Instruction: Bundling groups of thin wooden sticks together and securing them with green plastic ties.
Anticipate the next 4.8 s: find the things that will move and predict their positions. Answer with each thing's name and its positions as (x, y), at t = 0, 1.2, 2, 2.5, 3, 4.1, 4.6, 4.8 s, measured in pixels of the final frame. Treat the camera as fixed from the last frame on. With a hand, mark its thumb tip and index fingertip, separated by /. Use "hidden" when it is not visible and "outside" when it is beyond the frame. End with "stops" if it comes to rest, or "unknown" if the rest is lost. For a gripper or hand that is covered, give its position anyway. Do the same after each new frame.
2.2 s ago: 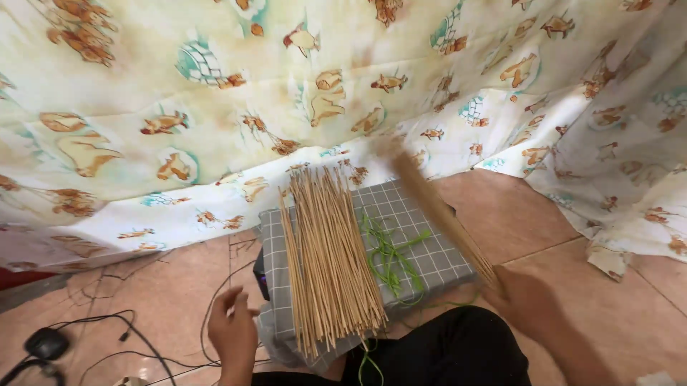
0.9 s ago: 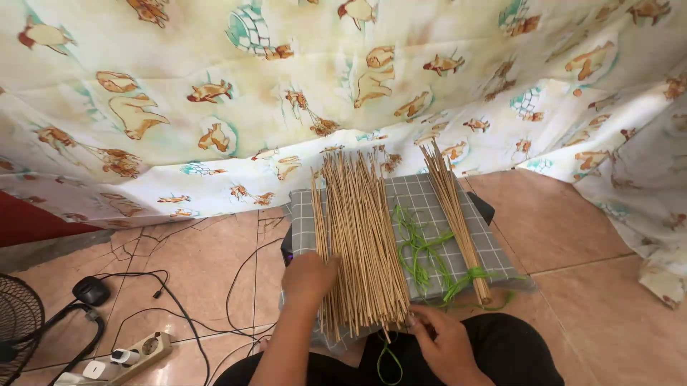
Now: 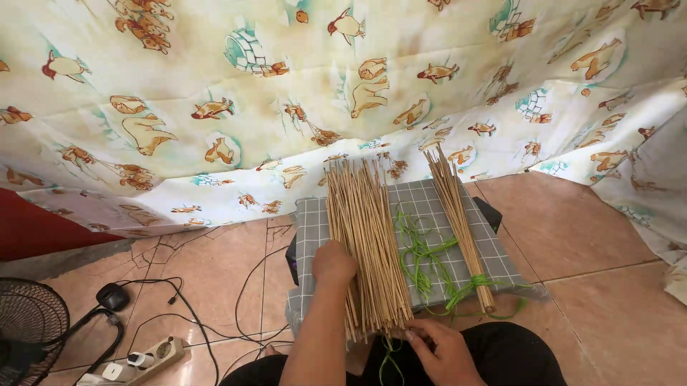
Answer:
handful of thin wooden sticks: hidden (338, 234) (338, 238) (325, 252) (436, 225) (300, 210) (308, 220) (318, 226)
left hand: (343, 262)/(339, 258) (340, 256)/(336, 255) (345, 254)/(335, 249) (334, 246)/(331, 248) (386, 325)/(390, 297) (327, 241)/(329, 238) (335, 255)/(336, 257) (342, 259)/(345, 259)
right hand: (413, 339)/(409, 327) (410, 339)/(409, 325) (409, 344)/(408, 324) (409, 330)/(412, 305) (388, 255)/(383, 221) (394, 294)/(402, 282) (378, 273)/(391, 275) (386, 277)/(391, 270)

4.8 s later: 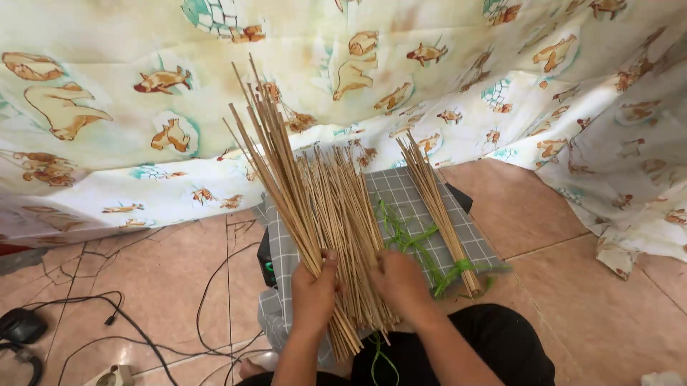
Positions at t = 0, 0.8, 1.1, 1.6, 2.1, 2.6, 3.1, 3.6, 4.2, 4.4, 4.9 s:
handful of thin wooden sticks: (301, 223) (299, 227) (302, 231) (293, 223) (246, 217) (248, 215) (308, 197) (311, 185) (256, 180) (255, 180) (375, 186)
left hand: (332, 258)/(334, 258) (330, 256)/(334, 255) (332, 254)/(336, 249) (335, 245)/(342, 245) (302, 241)/(305, 241) (310, 243)/(308, 237) (346, 255)/(340, 252) (319, 234)/(316, 237) (302, 232)/(310, 228) (302, 233)/(308, 229) (335, 271)/(345, 268)
right hand: (376, 272)/(379, 264) (413, 271)/(403, 261) (423, 296)/(411, 262) (355, 296)/(345, 254) (349, 304)/(341, 284) (341, 321)/(336, 287) (320, 337)/(311, 292) (347, 289)/(358, 286) (435, 308)/(426, 289) (440, 314)/(425, 294) (491, 247)/(490, 240)

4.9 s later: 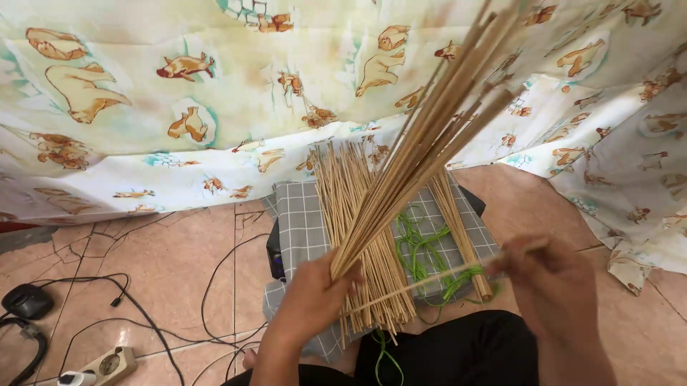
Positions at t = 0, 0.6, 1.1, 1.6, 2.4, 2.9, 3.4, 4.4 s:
handful of thin wooden sticks: (397, 188) (412, 192) (399, 180) (406, 179) (304, 183) (318, 188) (292, 157) (316, 194)
left hand: (351, 273)/(361, 270) (386, 283)/(388, 285) (369, 269)/(349, 241) (365, 279)/(354, 241) (330, 231)/(326, 236) (333, 236)/(326, 233) (321, 230)/(320, 224) (359, 243)/(365, 253)
right hand: (519, 259)/(518, 252) (388, 249)/(410, 151) (344, 231)/(338, 192) (355, 224)/(351, 200) (393, 291)/(399, 278) (385, 290)/(389, 267) (407, 289)/(404, 263) (406, 330)/(400, 302)

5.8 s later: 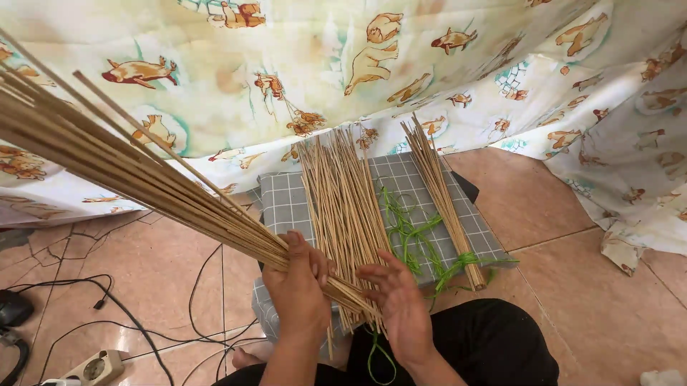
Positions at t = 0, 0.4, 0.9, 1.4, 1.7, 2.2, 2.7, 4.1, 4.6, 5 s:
handful of thin wooden sticks: (199, 209) (230, 185) (259, 199) (256, 204) (262, 205) (278, 188) (278, 185) (305, 216) (310, 232) (307, 232)
left hand: (292, 235)/(301, 242) (321, 234)/(323, 234) (340, 239)/(350, 236) (345, 242)/(347, 230) (352, 246)/(355, 230) (333, 243)/(352, 239) (347, 250)/(349, 235) (341, 255)/(349, 265) (341, 262)/(351, 261) (342, 256)/(354, 259)
right hand: (404, 277)/(378, 251) (384, 269)/(353, 271) (414, 265)/(358, 265) (443, 268)/(383, 261) (448, 275)/(375, 265) (353, 305)/(346, 272) (347, 319)/(344, 281) (383, 273)/(390, 271) (405, 268)/(400, 252) (439, 280)/(433, 254)

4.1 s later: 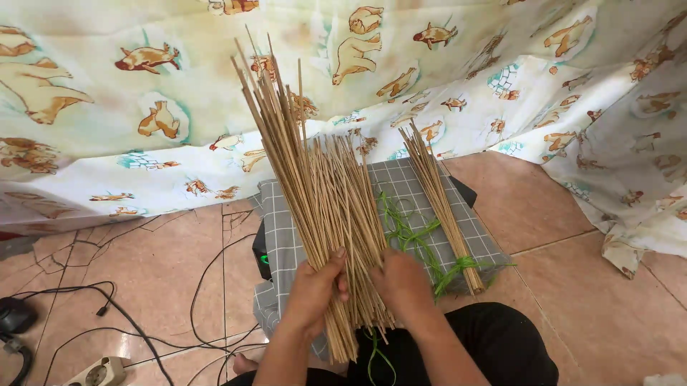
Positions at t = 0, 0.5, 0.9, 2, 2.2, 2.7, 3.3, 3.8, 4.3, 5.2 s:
handful of thin wooden sticks: (304, 214) (309, 231) (306, 231) (302, 229) (291, 227) (246, 218) (220, 179) (270, 188) (241, 189) (277, 199)
left hand: (339, 252)/(347, 262) (339, 260)/(349, 259) (340, 254)/(352, 257) (343, 252)/(350, 256) (340, 257)/(348, 243) (326, 250)/(322, 240) (312, 242)/(312, 231) (311, 240)/(308, 236) (306, 239)/(309, 238) (314, 243)/(310, 241)
right hand: (381, 272)/(388, 270) (403, 267)/(398, 252) (437, 278)/(431, 253) (409, 311)/(403, 282) (382, 311)/(371, 278) (386, 306)/(371, 278) (406, 284)/(389, 269) (373, 326)/(388, 324) (417, 336)/(405, 305) (402, 359)/(405, 361)

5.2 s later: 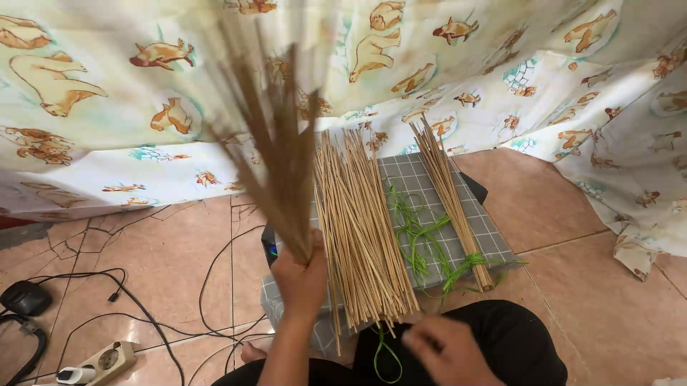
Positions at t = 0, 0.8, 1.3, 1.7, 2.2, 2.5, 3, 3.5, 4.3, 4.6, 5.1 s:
handful of thin wooden sticks: (284, 193) (377, 199) (280, 194) (349, 203) (292, 204) (285, 204) (300, 226) (256, 342) (313, 381) (319, 381) (300, 383)
green plastic tie: (385, 354) (397, 276) (408, 253) (483, 255) (432, 308) (417, 330) outside (427, 325) (495, 301) (501, 304) (420, 353)
left hand: (321, 237)/(317, 235) (380, 282)/(380, 286) (323, 246)/(329, 253) (375, 272)/(376, 284) (343, 247)/(346, 260) (358, 258)/(359, 267) (374, 299)/(264, 263) (379, 370)/(365, 362) (409, 361)/(402, 346) (420, 371)/outside (408, 352)/(385, 348)
right hand: (406, 355)/(410, 357) (417, 248)/(407, 238) (507, 272)/(489, 258) (588, 264)/(560, 263) (425, 283)/(432, 242) (360, 342)/(354, 308) (394, 336)/(403, 342) outside/(423, 345) (491, 279)/(477, 258) (498, 257)/(486, 244) (421, 336)/(407, 323)

